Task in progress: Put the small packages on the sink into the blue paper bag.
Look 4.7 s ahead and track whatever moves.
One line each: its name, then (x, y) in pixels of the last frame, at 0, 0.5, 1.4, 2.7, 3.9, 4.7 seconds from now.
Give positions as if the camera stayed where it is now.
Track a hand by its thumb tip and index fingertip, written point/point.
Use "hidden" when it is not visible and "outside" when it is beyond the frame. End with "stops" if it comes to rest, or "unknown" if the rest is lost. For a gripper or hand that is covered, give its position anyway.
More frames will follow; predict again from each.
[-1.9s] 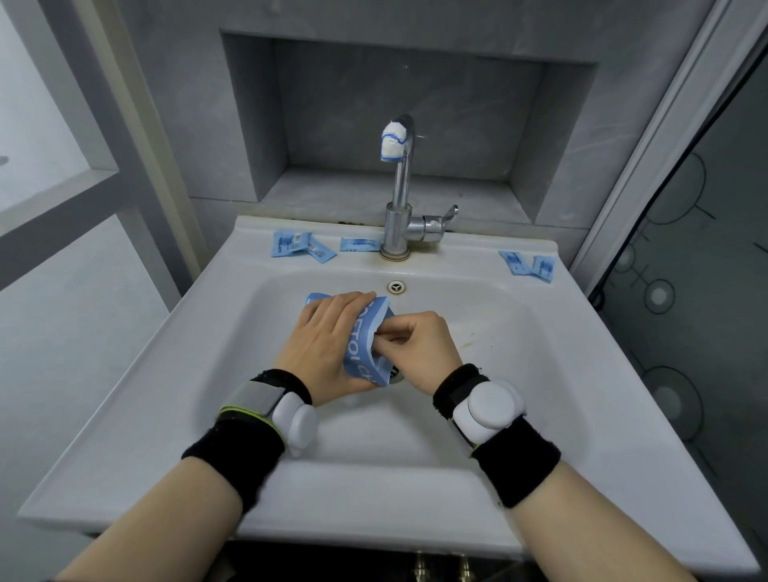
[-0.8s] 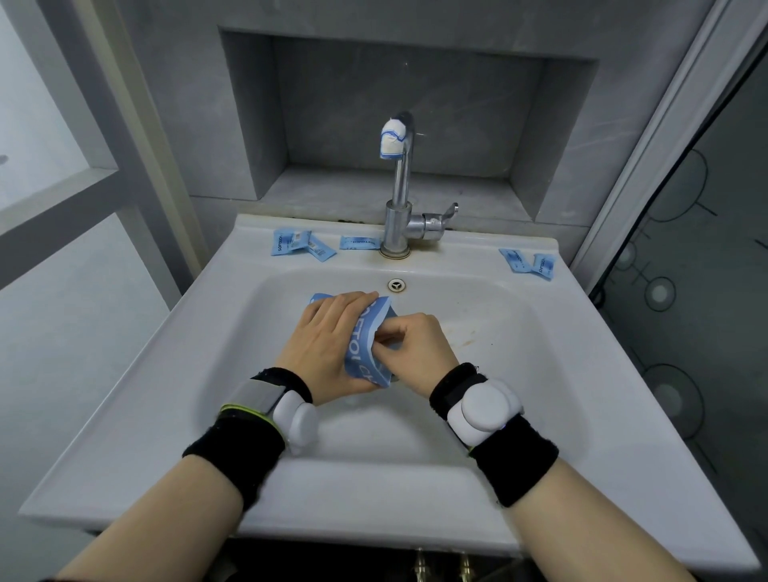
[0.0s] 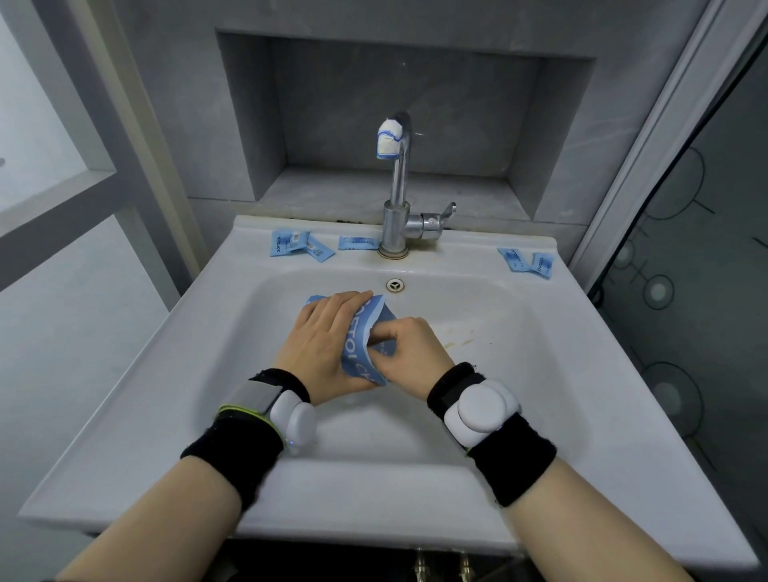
small blue packet: (515, 260) (515, 260) (515, 260) (515, 260) (507, 256) (500, 266)
right hand: (360, 349)/(353, 344) (370, 327)/(360, 320) (407, 299)/(401, 297) (470, 285)/(470, 277) (503, 293)/(509, 264) (510, 288)/(505, 269)

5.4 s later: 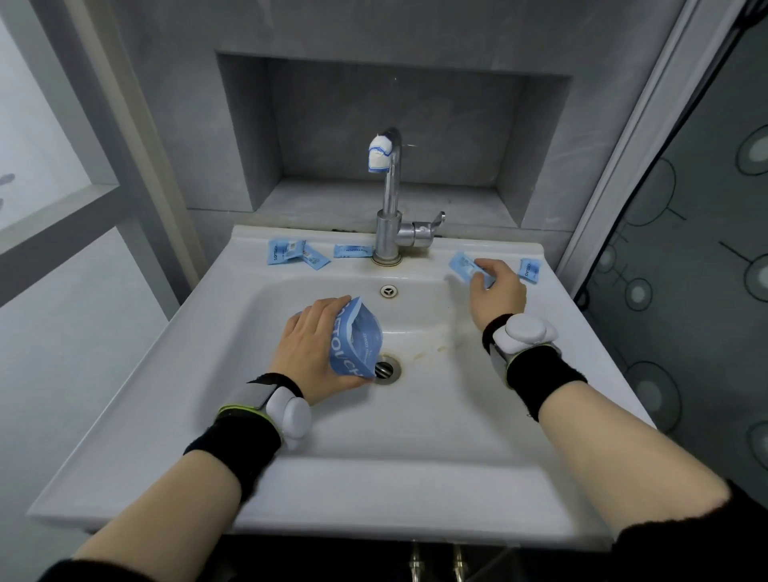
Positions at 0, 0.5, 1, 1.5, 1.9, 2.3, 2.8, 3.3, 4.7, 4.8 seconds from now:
small blue packet: (469, 270) (418, 304) (393, 302) (377, 310) (371, 314) (372, 316) (367, 322) (362, 324) (358, 327) (358, 328)
right hand: (481, 273)/(478, 261) (429, 307)/(426, 294) (399, 307)/(399, 291) (386, 313)/(378, 300) (380, 311)/(376, 299) (381, 312)/(379, 301) (374, 317)/(372, 305) (370, 321)/(368, 305) (360, 333)/(362, 323) (360, 333)/(361, 324)

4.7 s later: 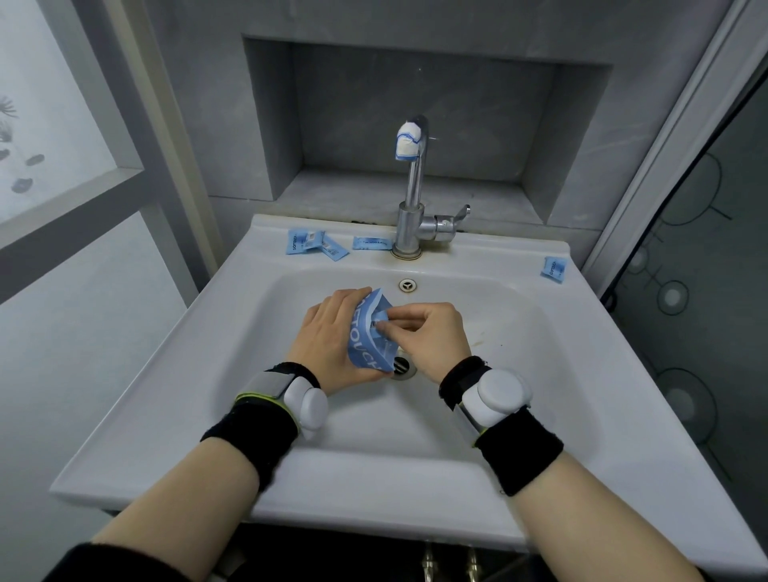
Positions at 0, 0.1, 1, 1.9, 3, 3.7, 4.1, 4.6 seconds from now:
left hand: (395, 369)/(370, 289) (394, 369)/(370, 289) (395, 371)/(371, 290) (399, 374)/(378, 291) (400, 378)/(385, 296) stops
right hand: (379, 326)/(382, 315) (379, 326)/(381, 317) (380, 329)/(378, 319) (376, 337)/(370, 322) (376, 344)/(372, 341) (379, 346)/(381, 353) (379, 346)/(379, 354) (382, 343)/(387, 353)

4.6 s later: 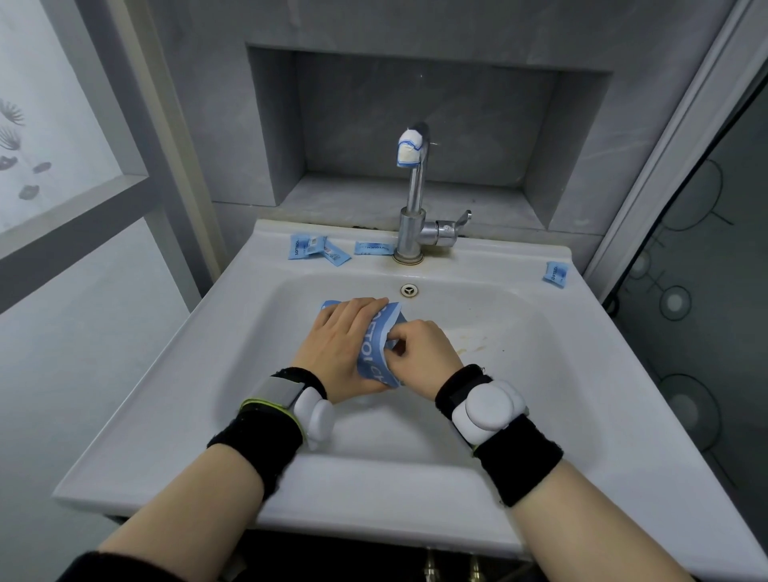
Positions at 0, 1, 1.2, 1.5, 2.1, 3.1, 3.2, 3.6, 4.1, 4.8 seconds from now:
left hand: (401, 384)/(385, 300) (400, 385)/(386, 303) (400, 383)/(384, 301) (399, 374)/(376, 296) (392, 369)/(361, 295) (391, 369)/(357, 295) (391, 370)/(357, 294) (392, 370)/(358, 295) (393, 371)/(360, 295) (395, 375)/(366, 297)
right hand: (384, 348)/(389, 358) (385, 346)/(395, 358) (384, 342)/(392, 359) (383, 334)/(370, 336) (414, 310)/(400, 303) (454, 305)/(445, 297) (464, 301)/(457, 292) (491, 291)/(495, 272) (509, 307)/(533, 277) (509, 298)/(539, 276)

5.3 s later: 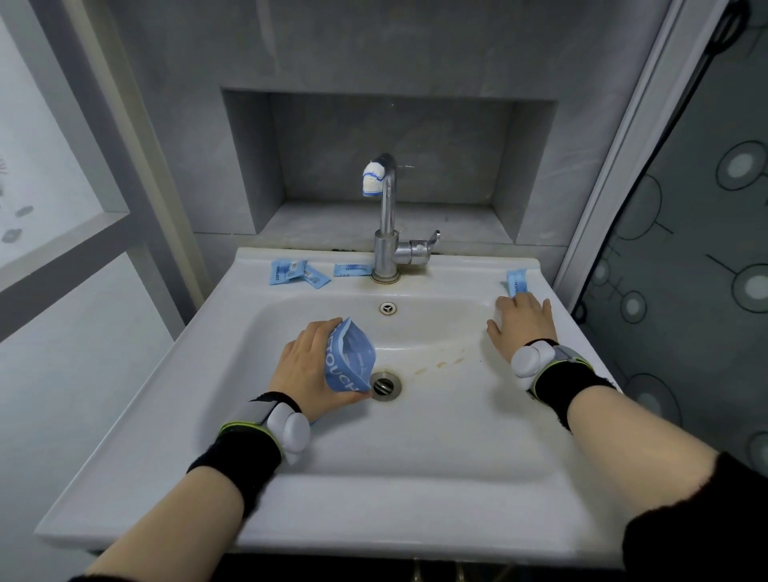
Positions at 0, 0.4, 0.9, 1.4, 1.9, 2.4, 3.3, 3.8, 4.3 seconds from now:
small blue packet: (517, 283) (507, 293) (501, 302) (493, 306) (421, 316) (401, 324) (372, 332) (363, 344) (362, 346)
right hand: (493, 320)/(504, 307) (510, 318)/(510, 299) (510, 315)/(510, 299) (507, 316)/(505, 302) (433, 314)/(426, 305) (410, 328)/(403, 311) (379, 329)/(375, 316) (361, 344)/(354, 330) (357, 349)/(352, 331)

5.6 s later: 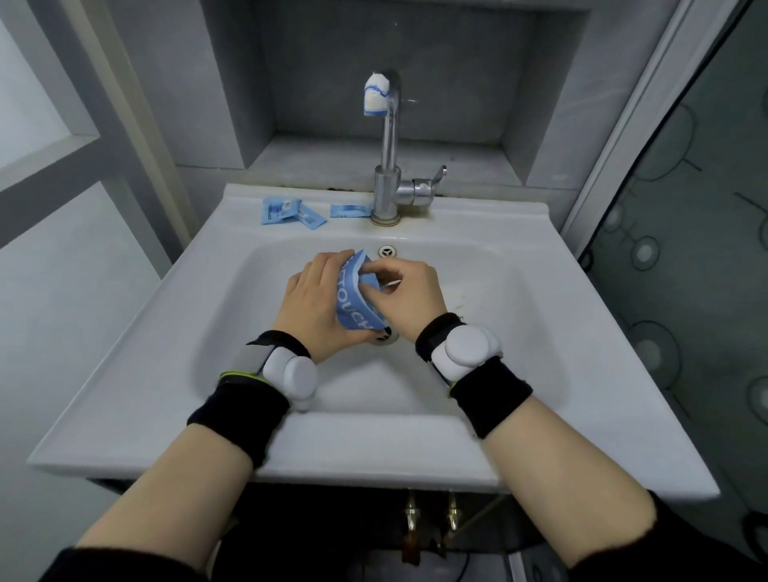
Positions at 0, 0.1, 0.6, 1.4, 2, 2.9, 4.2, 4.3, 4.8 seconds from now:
left hand: (384, 328)/(356, 252) (387, 328)/(356, 253) (383, 325)/(352, 250) (384, 328)/(356, 253) (385, 330)/(359, 254) (388, 336)/(364, 258) (391, 338)/(369, 260) stops
right hand: (359, 284)/(354, 270) (359, 286)/(352, 272) (355, 286)/(350, 266) (353, 294)/(347, 275) (359, 292)/(349, 280) (363, 299)/(353, 296) (363, 304)/(358, 301) stops

